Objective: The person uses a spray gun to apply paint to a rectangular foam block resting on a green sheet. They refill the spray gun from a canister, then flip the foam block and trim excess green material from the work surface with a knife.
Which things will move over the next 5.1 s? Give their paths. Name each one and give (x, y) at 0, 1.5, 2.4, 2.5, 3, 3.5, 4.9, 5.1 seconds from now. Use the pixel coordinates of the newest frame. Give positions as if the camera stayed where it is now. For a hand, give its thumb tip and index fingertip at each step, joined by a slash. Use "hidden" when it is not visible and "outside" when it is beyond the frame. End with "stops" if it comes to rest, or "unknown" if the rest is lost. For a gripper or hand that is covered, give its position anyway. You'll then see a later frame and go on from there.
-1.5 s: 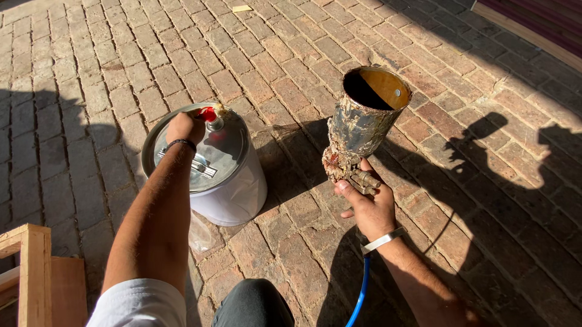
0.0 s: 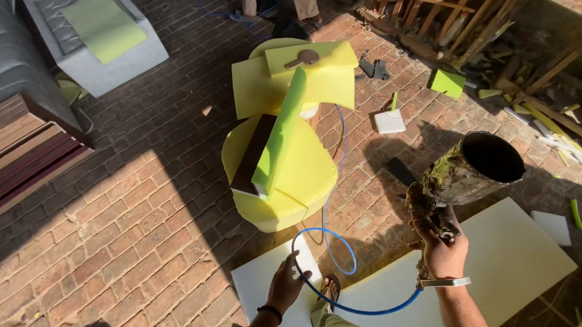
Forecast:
glue-crusted metal spray gun: (446, 189) outside outside outside outside outside outside outside
blue air hose: (350, 310) (557, 53) outside outside outside outside outside outside
left hand: (310, 274)/(298, 251) (460, 28)/(456, 28) (510, 3)/(516, 3) (503, 7)/(507, 7) outside outside/(565, 1) outside outside
right hand: (417, 218)/(430, 198) outside outside outside outside outside outside outside

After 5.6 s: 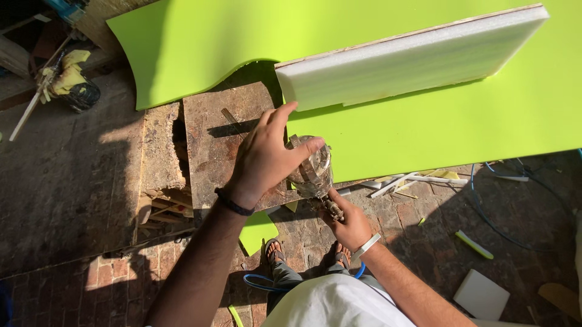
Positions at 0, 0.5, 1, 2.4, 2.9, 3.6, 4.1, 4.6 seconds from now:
glue-crusted metal spray gun: (316, 183) (332, 183) (330, 202) (339, 124) (356, 137) (424, 139) (446, 141) (553, 121)
round metal spray cup lid: (309, 158) (324, 158) (324, 180) (354, 81) (375, 99) (465, 103) (490, 107) outside
blue air hose: (259, 285) (264, 278) (262, 283) (280, 246) (279, 245) (341, 245) (344, 233) (386, 220)
left hand: (317, 148)/(290, 106) (340, 186)/(303, 115) (309, 211)/(332, 128) (246, 243)/(240, 239) (245, 232)/(240, 224) (300, 232)/(291, 222) (308, 217)/(302, 210) (322, 216)/(316, 220)
right hand: (324, 215)/(331, 190) (334, 216)/(340, 191) (329, 232)/(326, 220) (317, 160)/(338, 141) (328, 167)/(355, 153) (393, 169)/(421, 157) (408, 167)/(436, 156) (501, 143)/(530, 133)

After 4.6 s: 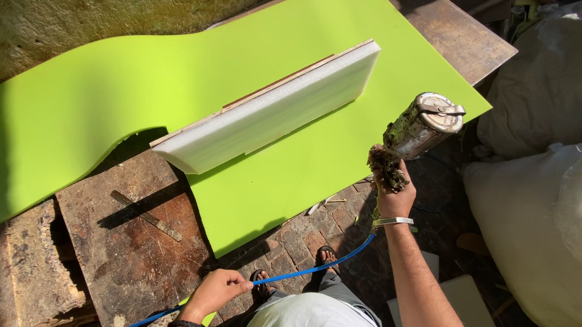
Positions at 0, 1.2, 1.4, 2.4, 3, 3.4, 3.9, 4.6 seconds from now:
glue-crusted metal spray gun: (405, 144) (402, 125) (361, 136) (308, 178) (356, 168) (379, 168) (410, 159) (458, 142)
round metal spray cup lid: (439, 112) (448, 84) (399, 95) (316, 138) (373, 135) (420, 139) (451, 121) (520, 109)
blue air hose: (309, 271) (329, 263) (309, 280) (247, 307) (269, 293) (279, 287) (293, 279) (360, 270)
left hand: (251, 287)/(246, 291) (261, 275)/(251, 266) (240, 290)/(231, 277) (225, 307)/(219, 293) (251, 292)/(246, 278) (258, 287)/(250, 272) (276, 276)/(269, 263) (295, 263)/(286, 252)
right hand: (376, 170)/(394, 155) (378, 163)/(386, 149) (344, 178)/(350, 164) (306, 216)/(315, 194) (345, 207)/(350, 188) (359, 201)/(364, 185) (386, 192)/(393, 177) (426, 176)/(433, 167)

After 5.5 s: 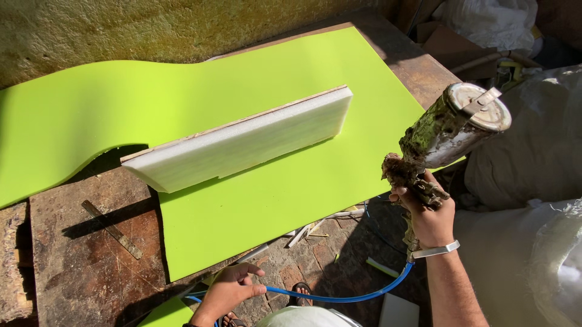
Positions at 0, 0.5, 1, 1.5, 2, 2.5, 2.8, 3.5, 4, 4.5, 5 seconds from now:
glue-crusted metal spray gun: (426, 151) (419, 100) (427, 94) (410, 96) (343, 102) (273, 111) (216, 121) (203, 134) (290, 118) (334, 105) (218, 119)
round metal spray cup lid: (479, 105) (465, 31) (474, 23) (454, 26) (368, 34) (281, 47) (213, 56) (197, 69) (302, 56) (354, 40) (214, 48)
blue air hose: (336, 300) (327, 281) (323, 274) (311, 277) (274, 292) (232, 308) (203, 322) outside (244, 311) (276, 296) (223, 321)
left hand: (264, 290)/(260, 277) (251, 291)/(253, 280) (236, 288)/(239, 279) (224, 285)/(226, 274) (190, 300)/(192, 286) (150, 318)/(151, 303) outside/(128, 319) outside/(110, 322) (158, 311)/(160, 296) (186, 297)/(187, 285) outside/(133, 318)
right hand: (400, 188)/(405, 173) (396, 138)/(399, 130) (400, 129)/(405, 122) (384, 131)/(388, 124) (326, 143)/(336, 122) (265, 156)/(271, 137) (214, 167)/(217, 150) (198, 179)/(205, 154) (278, 162)/(286, 140) (318, 147)/(327, 126) (220, 164)/(222, 154)

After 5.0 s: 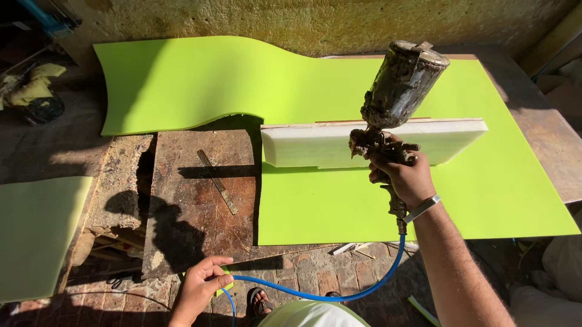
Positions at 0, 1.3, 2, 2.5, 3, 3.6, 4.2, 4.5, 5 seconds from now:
glue-crusted metal spray gun: (387, 116) outside (382, 158) (183, 175) (141, 171) (137, 177) hidden hidden hidden
round metal spray cup lid: (419, 53) outside (420, 120) (171, 142) (129, 141) (128, 152) hidden hidden hidden
blue air hose: (327, 298) (454, 281) (367, 318) outside (1, 304) (124, 244) (203, 267) stops
left hand: (232, 275)/(231, 262) (325, 264)/(324, 254) (328, 269)/(317, 241) (184, 240)/(183, 235) (146, 216)/(147, 218) (146, 227)/(149, 229) (281, 117)/(279, 121) (315, 135)/(305, 146) (327, 133)/(316, 148)
right hand: (372, 156)/(374, 148) (552, 166)/(560, 158) (357, 193)/(365, 173) (173, 239)/(180, 196) (229, 228)/(234, 220) (271, 220)/(280, 216) (324, 239)/(363, 217) (318, 235)/(360, 215) (317, 235)/(359, 214)

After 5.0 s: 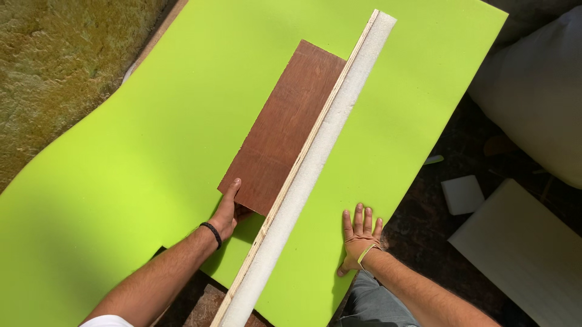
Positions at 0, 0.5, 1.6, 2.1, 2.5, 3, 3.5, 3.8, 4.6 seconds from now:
plywood panel assembly padded with white foam: (296, 154) (270, 159) (235, 213) (228, 207) (365, 180) (431, 220) (444, 216) (452, 218) (446, 211)
left hand: (237, 181)/(242, 191) (218, 160)/(226, 162) (209, 181)/(191, 133) outside outside outside outside/(427, 313) outside/(431, 318) outside/(417, 312)
right hand: (340, 277)/(347, 211) (339, 276)/(346, 210) (349, 35)/(287, 73) (315, 162)/(287, 138) (468, 256)/(420, 186) (515, 270)/(473, 214) (547, 259)/(498, 218) (540, 259)/(494, 229) (510, 259)/(474, 221)

